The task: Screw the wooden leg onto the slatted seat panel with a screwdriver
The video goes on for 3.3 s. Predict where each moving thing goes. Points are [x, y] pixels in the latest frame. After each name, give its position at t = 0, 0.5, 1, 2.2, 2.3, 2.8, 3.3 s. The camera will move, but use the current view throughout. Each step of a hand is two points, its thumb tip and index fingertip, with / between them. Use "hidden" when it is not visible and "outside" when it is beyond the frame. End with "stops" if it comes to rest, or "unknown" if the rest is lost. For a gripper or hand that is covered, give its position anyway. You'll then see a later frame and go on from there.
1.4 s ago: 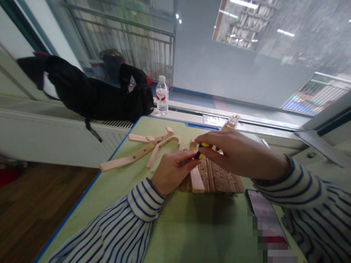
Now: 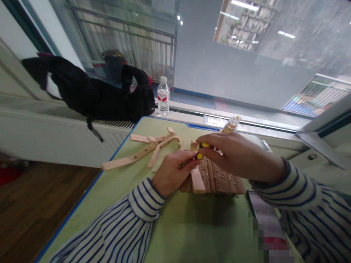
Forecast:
right hand: [204, 150]/[201, 152] [201, 150]/[201, 152] [203, 152]/[196, 147] [207, 152]/[197, 149] [206, 151]/[197, 149] [205, 149]/[201, 148] [206, 150]/[197, 145]

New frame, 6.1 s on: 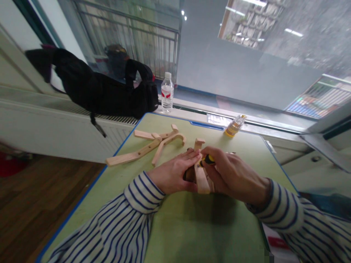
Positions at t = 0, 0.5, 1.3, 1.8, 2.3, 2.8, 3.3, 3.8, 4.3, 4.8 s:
yellow and black screwdriver: [208, 159] [207, 157] [209, 151] [208, 150] [210, 148] [214, 147] stops
right hand: [208, 167]/[201, 157] [207, 166]/[199, 152] [209, 157]/[202, 144] [208, 156]/[202, 145] [208, 156]/[203, 144] [215, 150]/[208, 136] [217, 148]/[210, 144] [214, 148]/[213, 147] [214, 148]/[210, 151] [213, 148]/[211, 147]

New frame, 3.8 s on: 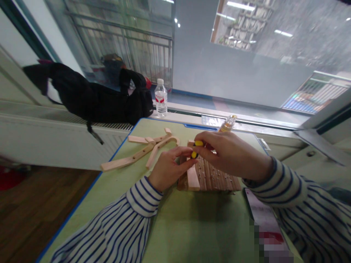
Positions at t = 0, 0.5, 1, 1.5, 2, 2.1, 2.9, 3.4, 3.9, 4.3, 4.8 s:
left hand: [196, 161]/[195, 152] [196, 162]/[198, 154] [196, 161]/[199, 154] [195, 162]/[197, 155] [195, 162]/[198, 158] [194, 162]/[199, 158] [195, 162]/[197, 156] [195, 162]/[199, 156] [194, 163]/[197, 155] [194, 163]/[199, 155] [194, 162]/[196, 155]
right hand: [196, 148]/[197, 147] [195, 149]/[194, 151] [195, 148]/[195, 148] [194, 154]/[190, 150] [195, 151]/[193, 152] [195, 151]/[193, 151] [193, 152]/[193, 153] [192, 151]/[195, 152] [192, 155]/[189, 150] [194, 151]/[192, 149] [189, 154]/[193, 152]

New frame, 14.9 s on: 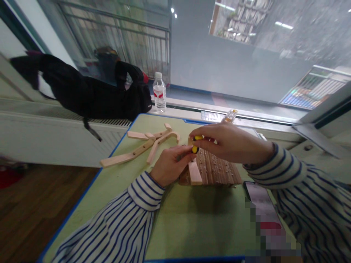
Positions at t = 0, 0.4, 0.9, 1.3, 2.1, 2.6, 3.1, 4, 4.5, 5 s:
left hand: [195, 155]/[199, 150] [196, 155]/[199, 149] [195, 156]/[198, 150] [195, 156]/[200, 151] [182, 148]/[187, 144] [182, 148]/[186, 144] [183, 147]/[187, 144] [195, 154]/[195, 148] stops
right hand: [197, 142]/[191, 143] [196, 141]/[191, 141] [198, 142]/[189, 142] [197, 141]/[190, 142] [198, 144]/[191, 140] [200, 143]/[191, 139] [201, 143]/[191, 140] [198, 143]/[190, 134] stops

